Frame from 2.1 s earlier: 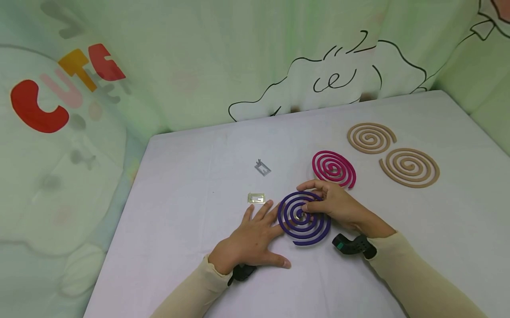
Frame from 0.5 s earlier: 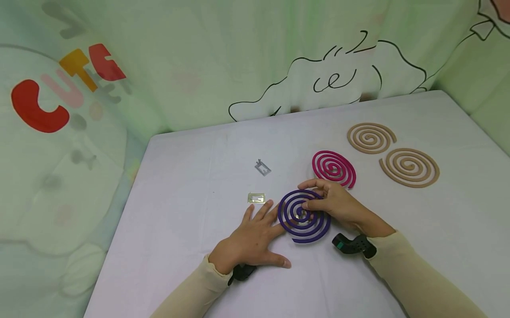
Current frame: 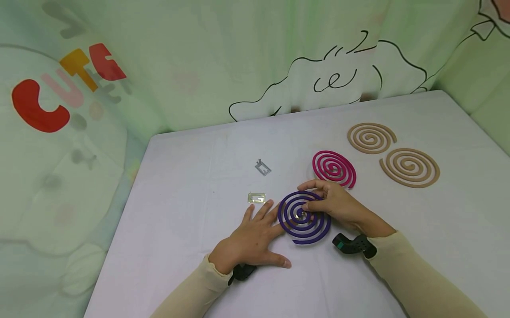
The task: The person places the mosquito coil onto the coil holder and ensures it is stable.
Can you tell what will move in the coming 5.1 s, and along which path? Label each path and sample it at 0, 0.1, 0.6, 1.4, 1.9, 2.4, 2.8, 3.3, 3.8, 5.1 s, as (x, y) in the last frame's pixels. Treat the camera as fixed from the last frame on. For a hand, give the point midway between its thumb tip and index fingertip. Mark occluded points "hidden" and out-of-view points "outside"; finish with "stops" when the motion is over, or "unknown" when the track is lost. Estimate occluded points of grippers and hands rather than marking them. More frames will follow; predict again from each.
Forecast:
right hand: (311, 199) (311, 199) (311, 199) (312, 199) (313, 199) (312, 199) (315, 203) (323, 217) stops

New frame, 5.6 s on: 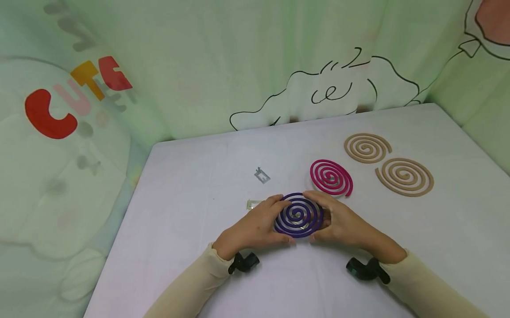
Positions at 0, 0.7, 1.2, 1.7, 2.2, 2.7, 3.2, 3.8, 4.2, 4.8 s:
purple mosquito coil: (298, 215) (297, 211) (291, 200) (285, 188) (283, 179) (281, 171) (281, 166) stops
shiny metal coil holder: (298, 218) (297, 215) (292, 205) (285, 191) (283, 183) (281, 175) stops
left hand: (303, 221) (301, 216) (296, 204) (290, 191) (288, 182) (286, 174) (286, 170) (286, 171) (283, 172) (265, 161)
right hand: (318, 216) (316, 212) (310, 202) (302, 190) (300, 181) (300, 173) (298, 168) (297, 167) (297, 169) (301, 174)

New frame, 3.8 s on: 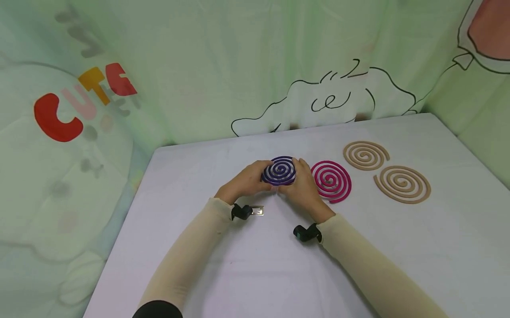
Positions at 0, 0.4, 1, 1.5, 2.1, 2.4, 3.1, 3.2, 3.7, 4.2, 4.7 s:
grey metal coil holder: (262, 177) (262, 177) (262, 177) (258, 170) (256, 176) (253, 181) (273, 185) (280, 191) (293, 209) stops
left hand: (286, 176) (283, 177) (266, 166) (270, 171) (265, 176) (260, 180) (279, 186) (286, 192) (302, 209) stops
right hand: (297, 173) (297, 174) (301, 180) (301, 184) (303, 189) (304, 193) (315, 198) (317, 198) (326, 201) (346, 198) (382, 182)

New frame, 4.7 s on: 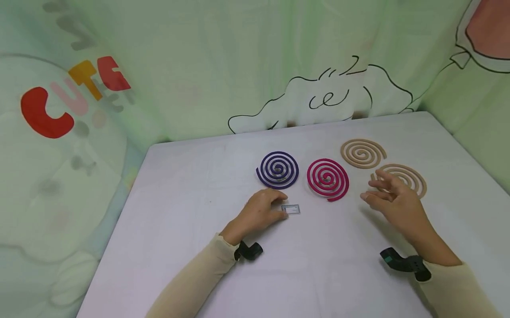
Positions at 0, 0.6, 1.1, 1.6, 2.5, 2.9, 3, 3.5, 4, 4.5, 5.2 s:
tan mosquito coil: (400, 182) (400, 182) (396, 181) (394, 184) (389, 185) (382, 192) (379, 193) (364, 200) (340, 210) (318, 209) (300, 212)
left hand: (298, 206) (295, 218) stops
right hand: (379, 181) (426, 168) (413, 178) (416, 174) (409, 177) (401, 180) (400, 181) (381, 187) (353, 195) (328, 194) (309, 196)

